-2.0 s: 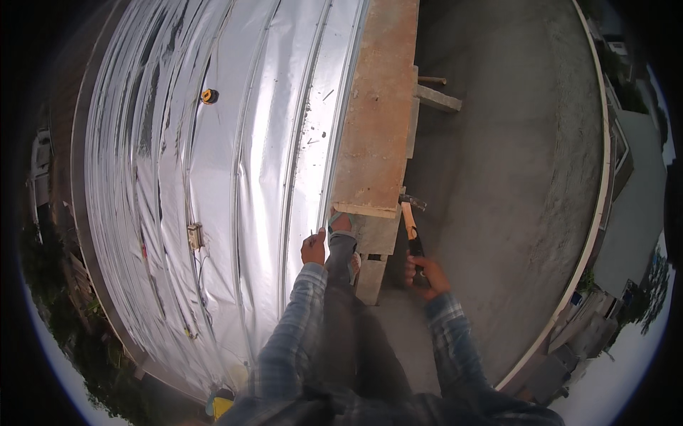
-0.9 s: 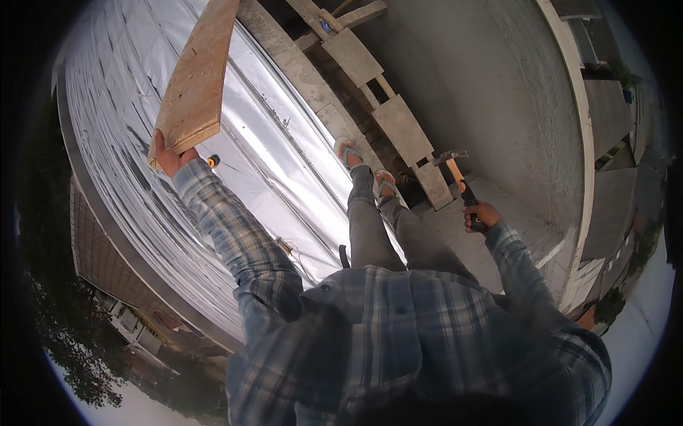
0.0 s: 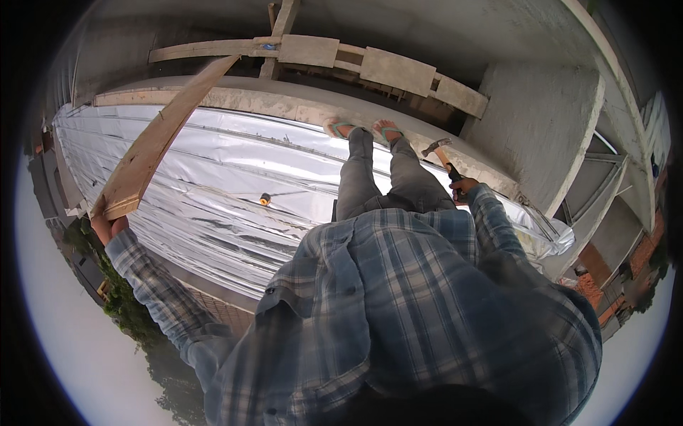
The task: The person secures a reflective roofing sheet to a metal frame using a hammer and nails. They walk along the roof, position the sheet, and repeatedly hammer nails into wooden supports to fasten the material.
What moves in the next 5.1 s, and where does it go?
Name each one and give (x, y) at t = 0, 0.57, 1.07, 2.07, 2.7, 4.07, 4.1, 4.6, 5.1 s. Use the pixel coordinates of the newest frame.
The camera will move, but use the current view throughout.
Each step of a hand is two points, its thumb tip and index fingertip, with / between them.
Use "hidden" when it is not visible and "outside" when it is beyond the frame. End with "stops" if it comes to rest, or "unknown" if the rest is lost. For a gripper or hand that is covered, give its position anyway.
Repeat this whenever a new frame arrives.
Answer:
claw hammer with orange and black handle: (449, 167) (464, 197) (451, 211) (467, 150) (454, 139) (344, 76) (344, 75) (233, 50) (159, 49)
reddish-brown plywood board: (157, 138) (326, 76) (439, 43) hidden hidden hidden hidden hidden hidden
small bunch of nails: hidden hidden hidden (300, 238) (325, 234) hidden hidden hidden hidden
left hand: (102, 200)/(102, 195) (255, 71)/(255, 71) (435, 18)/(429, 16) (302, 238)/(303, 240) (327, 237)/(327, 237) (305, 218)/(305, 215) (307, 217)/(308, 214) (263, 214)/(264, 209) (241, 190)/(248, 189)
right hand: (451, 186)/(454, 188) (456, 213)/(457, 214) (442, 227)/(444, 230) (465, 168)/(467, 177) (459, 157)/(465, 162) (362, 71)/(363, 66) (355, 72)/(356, 67) (267, 63)/(271, 58) (171, 44)/(174, 37)

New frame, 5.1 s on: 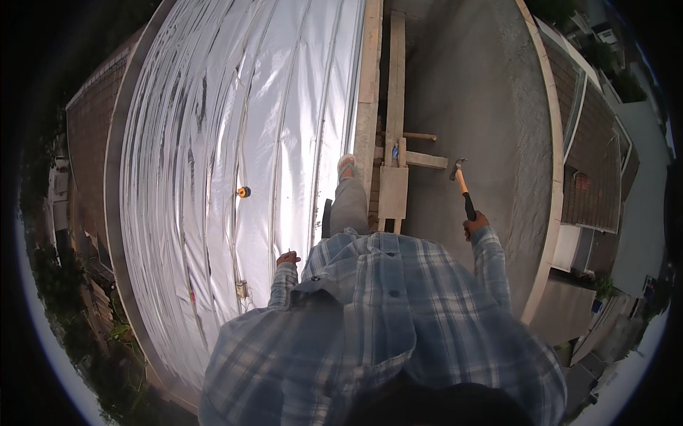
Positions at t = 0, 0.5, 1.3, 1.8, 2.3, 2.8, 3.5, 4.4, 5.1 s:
claw hammer with orange and black handle: (464, 192) (435, 200) (385, 105) (367, 98) (365, 84) (365, 82) (365, 106) (392, 75) (374, 40)
small bunch of nails: hidden (277, 186) (341, 151) (352, 147) (353, 146) (352, 144) hidden hidden hidden
left hand: (291, 253)/(291, 255) (283, 182)/(282, 185) (347, 145)/(345, 150) (355, 142)/(352, 146) (357, 141)/(354, 146) (355, 140)/(353, 143) (354, 146)/(348, 151) (346, 132)/(343, 136) (360, 128)/(355, 135)
right hand: (465, 224)/(469, 217) (455, 222)/(451, 212) (394, 104)/(394, 103) (370, 88)/(372, 92) (362, 68)/(366, 70) (364, 62)/(369, 63) (369, 118)/(373, 114) (400, 69)/(402, 68) (377, 29)/(378, 30)

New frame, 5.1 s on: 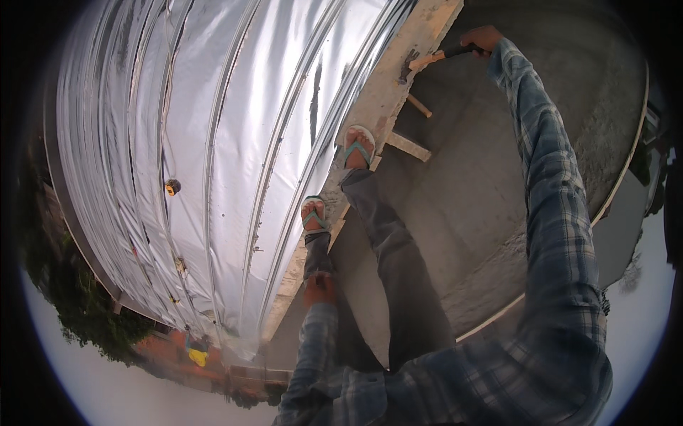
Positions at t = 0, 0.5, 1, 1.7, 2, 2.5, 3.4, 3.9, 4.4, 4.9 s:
claw hammer with orange and black handle: (441, 55) (467, 31) (426, 33) (439, 55) (437, 42) (438, 39) (429, 58) (419, 80) (410, 156) (393, 303)
small bunch of nails: hidden hidden (331, 289) (318, 283) (320, 284) (322, 283) (315, 282) (313, 279) (306, 281) (288, 243)
left hand: (327, 277)/(318, 277) (337, 279)/(333, 281) (337, 283)/(333, 284) (326, 279)/(321, 279) (328, 279)/(322, 280) (329, 280)/(323, 280) (324, 282)/(320, 284) (325, 281)/(320, 282) (314, 277)/(310, 276) (296, 243)/(301, 241)
right hand: (464, 41)/(462, 39) (479, 7)/(479, 7) (463, 7)/(465, 10) (472, 34)/(479, 34) (466, 15)/(469, 15) (467, 20)/(474, 20) (432, 61)/(437, 61) (413, 111)/(419, 101) (414, 199)/(423, 185) (394, 324)/(397, 323)

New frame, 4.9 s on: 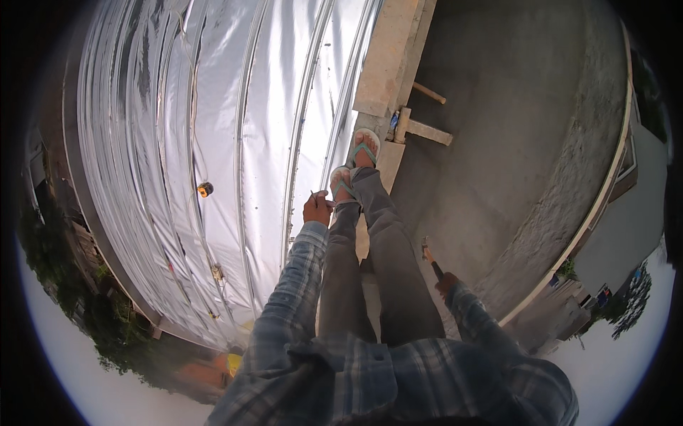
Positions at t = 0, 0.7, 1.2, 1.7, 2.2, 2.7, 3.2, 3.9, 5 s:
claw hammer with orange and black handle: (433, 263) (400, 238) (416, 267) (415, 254) (435, 270) (475, 170) (495, 80) outside outside
small bunch of nails: (317, 196) hidden hidden hidden (304, 178) (268, 222) (244, 172) (213, 92) (192, 79)
left hand: (325, 194)/(329, 194) (361, 110)/(343, 99) (364, 105)/(352, 103) (337, 152)/(329, 151) (314, 180)/(310, 181) (276, 218)/(275, 221) (259, 223)/(253, 226) (225, 86)/(222, 94) (206, 73)/(205, 80)
right hand: (437, 286)/(441, 286) (401, 281)/(405, 276) (415, 293)/(419, 292) (414, 285)/(421, 278) (430, 278)/(438, 270) (490, 204)/(490, 194) (506, 107)/(504, 99) outside outside

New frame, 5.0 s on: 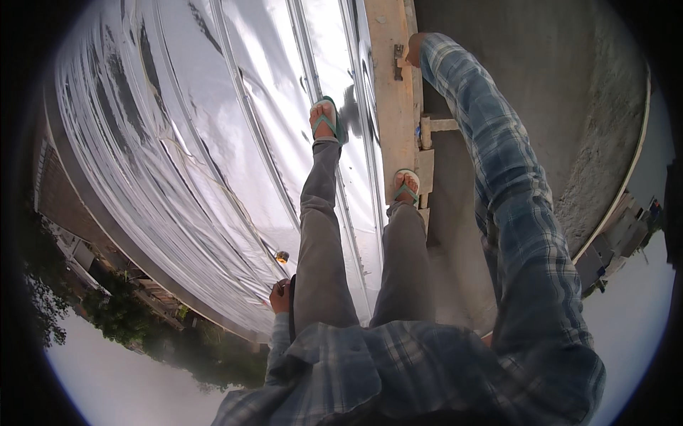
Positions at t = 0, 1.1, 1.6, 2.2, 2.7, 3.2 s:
claw hammer with orange and black handle: (406, 62) (413, 170) (414, 244) (425, 281) (434, 281) (434, 276)
small bunch of nails: (282, 288) (310, 163) (354, 138) hidden hidden hidden
left hand: (288, 279)/(288, 280) (323, 164)/(323, 166) (361, 141)/(363, 138) (359, 130)/(359, 124) (370, 134)/(366, 131) (361, 131)/(362, 123)
right hand: (422, 66)/(423, 63) (412, 210)/(422, 192) (400, 279)/(410, 269) (411, 309)/(416, 302) (420, 309)/(423, 301) (422, 305)/(424, 297)

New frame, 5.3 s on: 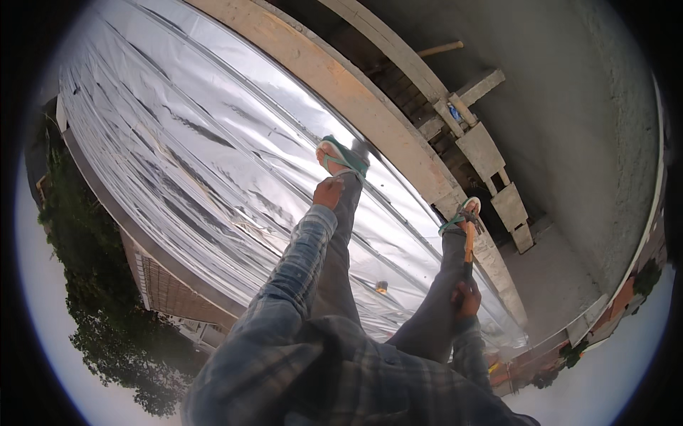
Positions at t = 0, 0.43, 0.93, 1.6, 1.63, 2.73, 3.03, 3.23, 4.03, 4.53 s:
claw hammer with orange and black handle: (468, 253) (498, 225) (424, 147) outside outside (199, 13) (214, 10) (214, 6) (225, 10) (258, 25)
small bunch of nails: hidden (244, 200) (263, 204) hidden hidden (247, 246) (240, 240) (235, 236) (217, 220) (201, 219)
left hand: (339, 182)/(341, 182) (248, 197)/(252, 196) (265, 196)/(273, 193) (284, 255)/(291, 252) (277, 251)/(284, 248) (245, 245)/(254, 243) (229, 246)/(237, 245) (218, 229)/(227, 228) (214, 225)/(222, 222) (200, 212)/(207, 211)
right hand: (462, 284)/(464, 278) (491, 270)/(499, 255) (439, 178)/(468, 149) outside outside (196, 6)/(203, 1) (215, 9)/(224, 5) (214, 5)/outside (236, 12)/(240, 3) (270, 33)/(268, 16)

